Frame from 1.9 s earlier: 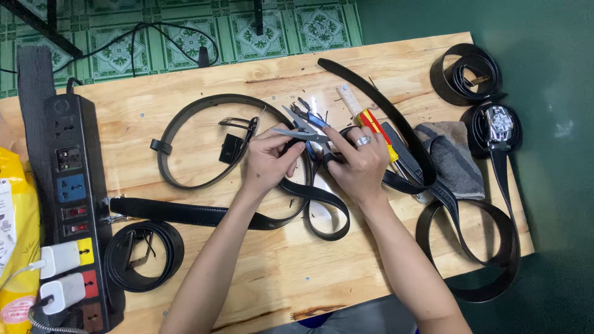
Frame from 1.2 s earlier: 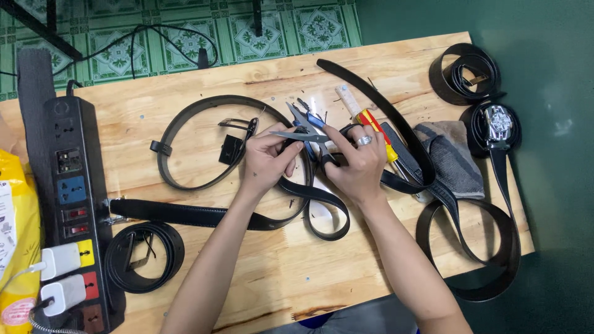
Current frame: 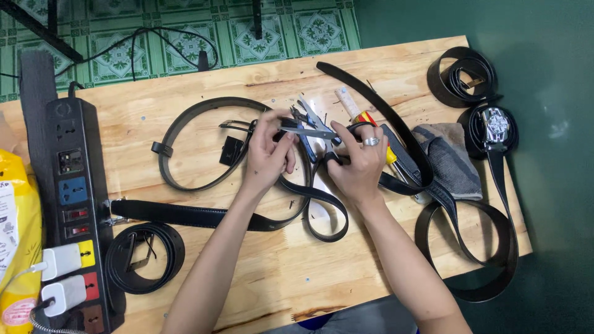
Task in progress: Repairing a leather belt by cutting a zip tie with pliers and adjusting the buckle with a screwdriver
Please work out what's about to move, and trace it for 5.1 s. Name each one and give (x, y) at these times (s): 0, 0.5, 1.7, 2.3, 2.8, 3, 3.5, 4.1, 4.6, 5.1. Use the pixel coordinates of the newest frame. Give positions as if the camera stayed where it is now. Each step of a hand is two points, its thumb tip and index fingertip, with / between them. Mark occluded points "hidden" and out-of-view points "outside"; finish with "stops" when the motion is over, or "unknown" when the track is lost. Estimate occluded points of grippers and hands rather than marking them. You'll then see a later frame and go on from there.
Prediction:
black-handled scissors: (327, 135) (314, 144) (314, 144) (314, 141) (315, 141) (314, 141) (329, 133) (325, 135) (315, 139) (314, 142)
left hand: (288, 133)/(286, 109) (302, 142)/(298, 130) (301, 141)/(298, 135) (296, 139)/(297, 133) (297, 138)/(295, 133) (299, 139)/(296, 132) (278, 136)/(296, 126) (304, 143)/(301, 139) (303, 146)/(300, 135) (299, 147)/(296, 131)
right hand: (339, 153)/(333, 123) (333, 149)/(325, 129) (330, 146)/(324, 131) (330, 144)/(326, 130) (330, 145)/(326, 129) (330, 146)/(326, 129) (339, 150)/(340, 123) (332, 149)/(331, 126) (332, 156)/(323, 129) (330, 156)/(320, 130)

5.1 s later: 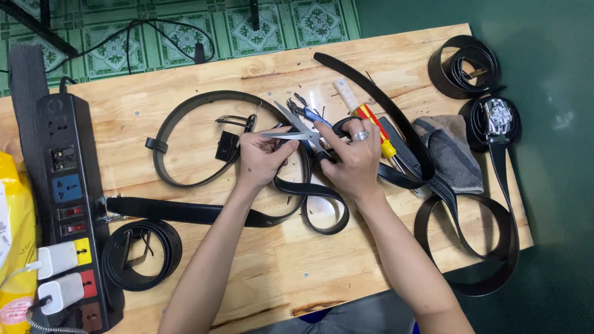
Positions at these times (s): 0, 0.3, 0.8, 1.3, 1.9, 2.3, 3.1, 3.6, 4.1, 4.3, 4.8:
black-handled scissors: (311, 136) (310, 136) (312, 135) (314, 134) (320, 129) (327, 126) (331, 126) (331, 126) (338, 123) stops
left hand: (296, 142)/(293, 125) (297, 143)/(294, 128) (297, 138)/(295, 129) (294, 139)/(294, 130) (294, 137)/(290, 122) (293, 135)/(289, 118) (281, 128)/(279, 116) (283, 129)/(282, 116) (282, 125)/(276, 110) (283, 122)/(280, 111) (278, 122)/(278, 114)
right hand: (328, 151)/(317, 124) (327, 152)/(318, 125) (329, 138)/(321, 128) (332, 138)/(324, 132) (338, 142)/(329, 127) (334, 142)/(332, 116) (353, 129)/(340, 118) (349, 131)/(339, 119) (345, 137)/(343, 114) (343, 131)/(346, 111) (338, 127)/(347, 110)

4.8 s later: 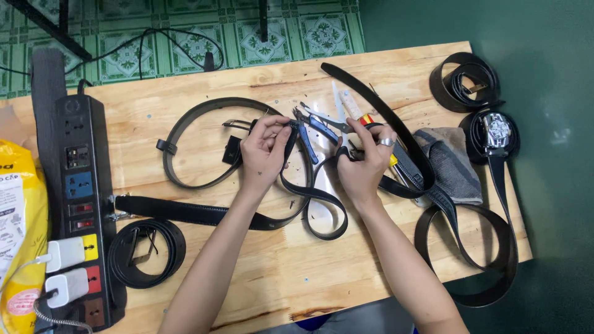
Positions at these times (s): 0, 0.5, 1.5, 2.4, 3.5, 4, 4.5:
black-handled scissors: (344, 128) (342, 128) (340, 129) (339, 129) (337, 129) (334, 131) (326, 136)
left hand: (285, 128)/(285, 121) (284, 128)/(281, 121) (286, 130)/(285, 126) (282, 128)/(285, 127) (282, 126)/(292, 124) (281, 128)/(280, 116) (301, 150)/(276, 113)
right hand: (342, 135)/(351, 119) (341, 137)/(348, 119) (339, 137)/(345, 120) (339, 137)/(345, 120) (336, 138)/(342, 122) (340, 146)/(341, 121) (337, 145)/(332, 128)

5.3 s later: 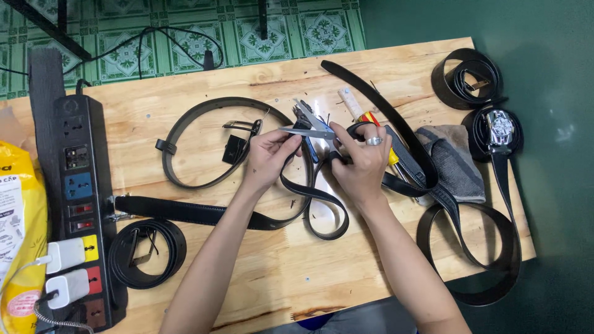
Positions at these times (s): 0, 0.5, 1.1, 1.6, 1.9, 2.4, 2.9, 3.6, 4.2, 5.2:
left hand: (300, 137)/(302, 137) (303, 139)/(303, 127) (298, 140)/(302, 126) (300, 142)/(303, 129) (299, 142)/(303, 129) (301, 143)/(305, 129) (301, 141)/(306, 133) (306, 139)/(307, 129) (301, 143)/(296, 149) (284, 128)/(286, 125)
right hand: (337, 147)/(333, 128) (334, 150)/(330, 129) (334, 154)/(329, 130) (337, 152)/(329, 128) (338, 158)/(327, 130) (335, 157)/(326, 130) (331, 157)/(325, 130) (336, 154)/(330, 128) (339, 144)/(331, 131) (345, 145)/(343, 121)

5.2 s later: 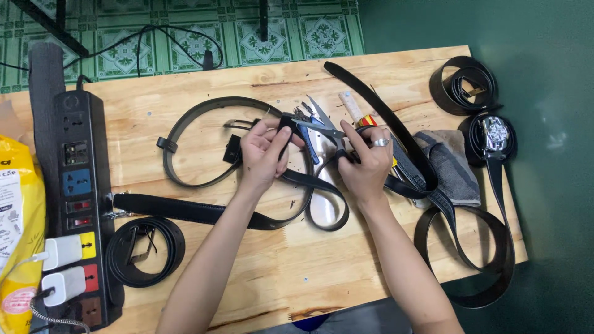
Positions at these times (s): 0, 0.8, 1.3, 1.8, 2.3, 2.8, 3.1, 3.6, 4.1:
left hand: (286, 128)/(288, 126) (282, 132)/(283, 121) (280, 129)/(282, 114) (276, 128)/(278, 116) (276, 129)/(279, 119) (285, 131)/(284, 119) (294, 135)/(293, 131) (305, 140)/(302, 132) (304, 138)/(302, 131)
right hand: (346, 146)/(345, 123) (349, 138)/(342, 126) (346, 137)/(342, 127) (342, 141)/(336, 129) (343, 145)/(335, 137) stops

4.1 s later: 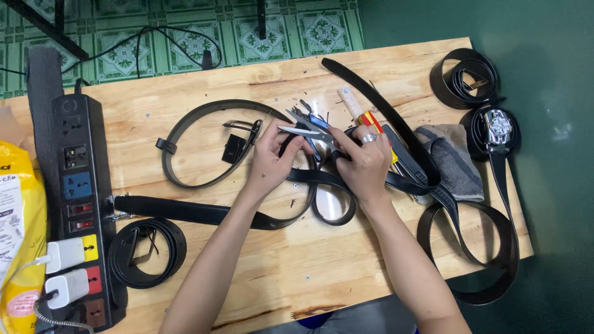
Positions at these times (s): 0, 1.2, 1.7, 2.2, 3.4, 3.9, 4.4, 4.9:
black-handled scissors: (324, 136) (323, 139) (322, 138) (323, 139) (333, 131) (386, 123) (405, 124) (371, 125)
black leather belt strap without buckle: (318, 177) (324, 182) (321, 182) (323, 182) (323, 181) (330, 184) stops
left hand: (303, 137)/(301, 130) (310, 140)/(308, 141) (305, 138)/(305, 140) (312, 145)/(311, 148) (290, 131)/(287, 115) (317, 166)/(328, 168) (326, 164)/(336, 164) (322, 158)/(321, 158)
right hand: (344, 141)/(332, 133) (342, 150)/(333, 137) (344, 146)/(334, 140) (338, 142)/(334, 138) (342, 143)/(341, 130) (365, 131)/(383, 119) (376, 130)/(396, 121) (355, 130)/(374, 123)

